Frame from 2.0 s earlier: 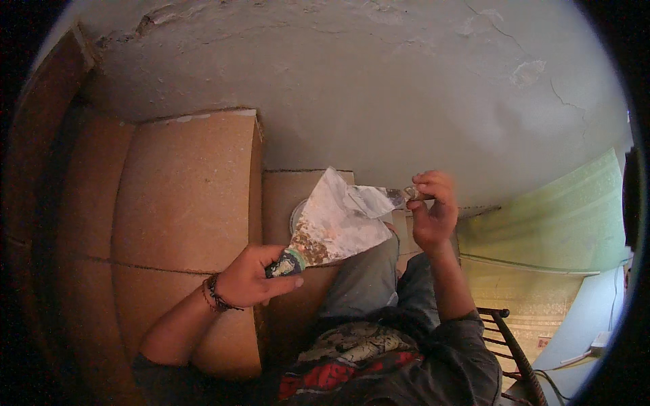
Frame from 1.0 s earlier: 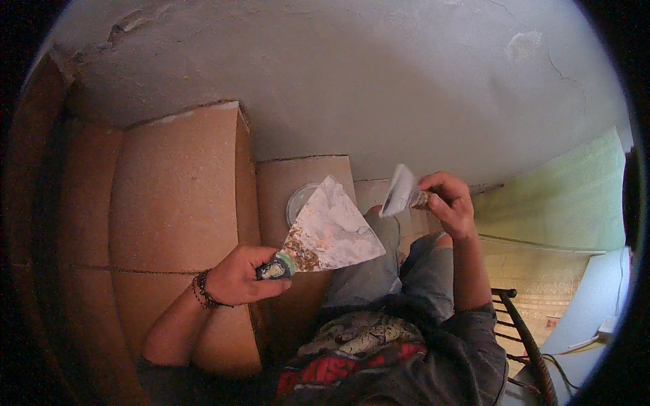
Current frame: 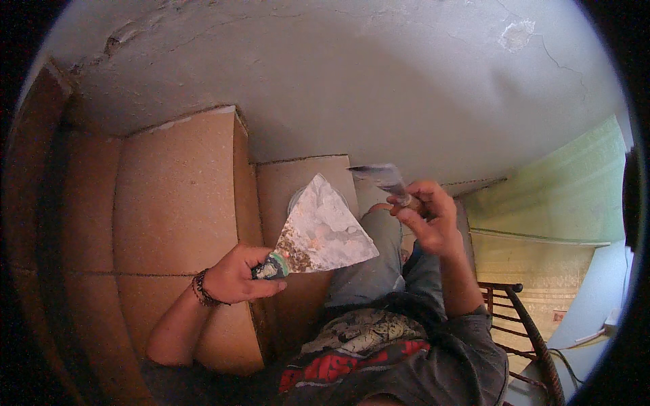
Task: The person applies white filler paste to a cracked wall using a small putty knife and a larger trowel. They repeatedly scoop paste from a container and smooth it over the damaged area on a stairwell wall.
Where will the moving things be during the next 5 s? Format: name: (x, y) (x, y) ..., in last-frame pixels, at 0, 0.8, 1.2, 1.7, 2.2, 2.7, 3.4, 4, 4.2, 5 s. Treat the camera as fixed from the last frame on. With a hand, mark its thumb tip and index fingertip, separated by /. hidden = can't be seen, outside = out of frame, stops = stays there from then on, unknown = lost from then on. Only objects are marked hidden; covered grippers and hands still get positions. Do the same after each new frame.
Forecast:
wide scraper with green and black handle: (304, 243) (305, 205) (313, 216) (314, 215) (313, 213) (318, 218) (321, 219) (317, 206) (315, 205) (306, 205)
small putty knife with wooden handle: (394, 187) (413, 199) (385, 203) (360, 193) (366, 198) (391, 175) (367, 177) (407, 192) (388, 191) (380, 213)
left hand: (284, 288)/(284, 277) (297, 251)/(287, 246) (308, 260)/(297, 254) (307, 258)/(297, 251) (308, 257)/(302, 253) (308, 261)/(303, 261) (309, 265)/(305, 260) (315, 254)/(304, 250) (311, 253)/(299, 250) (275, 233)/(273, 214)
right hand: (396, 215)/(403, 193) (432, 230)/(435, 203) (415, 227)/(407, 204) (398, 231)/(381, 204) (399, 233)/(380, 207) (420, 193)/(409, 175) (411, 204)/(392, 192) (442, 203)/(437, 192) (418, 204)/(413, 195) (408, 226)/(396, 217)

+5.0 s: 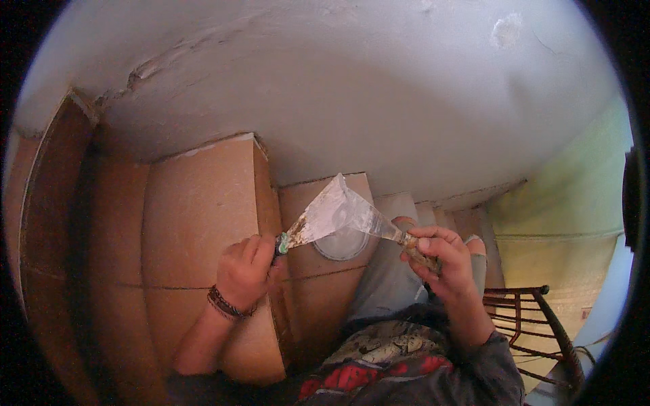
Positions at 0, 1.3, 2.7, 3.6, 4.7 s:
wide scraper with green and black handle: (307, 226) (289, 214) (308, 216) (300, 215) (279, 192)
small putty knife with wooden handle: (389, 230) (383, 214) (382, 204) (383, 215) (425, 216)
left hand: (275, 258)/(270, 237) (291, 268)/(285, 256) (308, 268)/(302, 260) (302, 266)/(298, 260) (273, 233)/(253, 219)
right hand: (422, 243)/(408, 233) (409, 238)/(405, 226) (406, 233)/(401, 219) (408, 238)/(404, 227) (452, 240)/(444, 228)

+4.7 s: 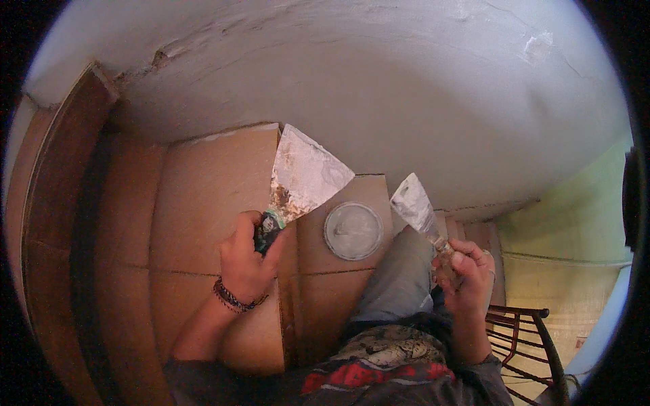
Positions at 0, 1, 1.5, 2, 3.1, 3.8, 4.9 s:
wide scraper with green and black handle: (290, 195) (323, 234) (178, 187) (168, 193) (171, 192) (173, 186) (171, 186)
small putty knife with wooden handle: (431, 229) (403, 228) (369, 184) (209, 107) (116, 55) (109, 39) (113, 37)
left hand: (281, 234)/(263, 219) (293, 273)/(284, 272) (207, 220)/(197, 230) (192, 206)/(192, 218) (195, 206)/(192, 220) stops
right hand: (454, 257)/(448, 243) (426, 260)/(422, 245) (417, 202)/(386, 205) (245, 126)/(242, 92) (91, 35)/(99, 21) unknown

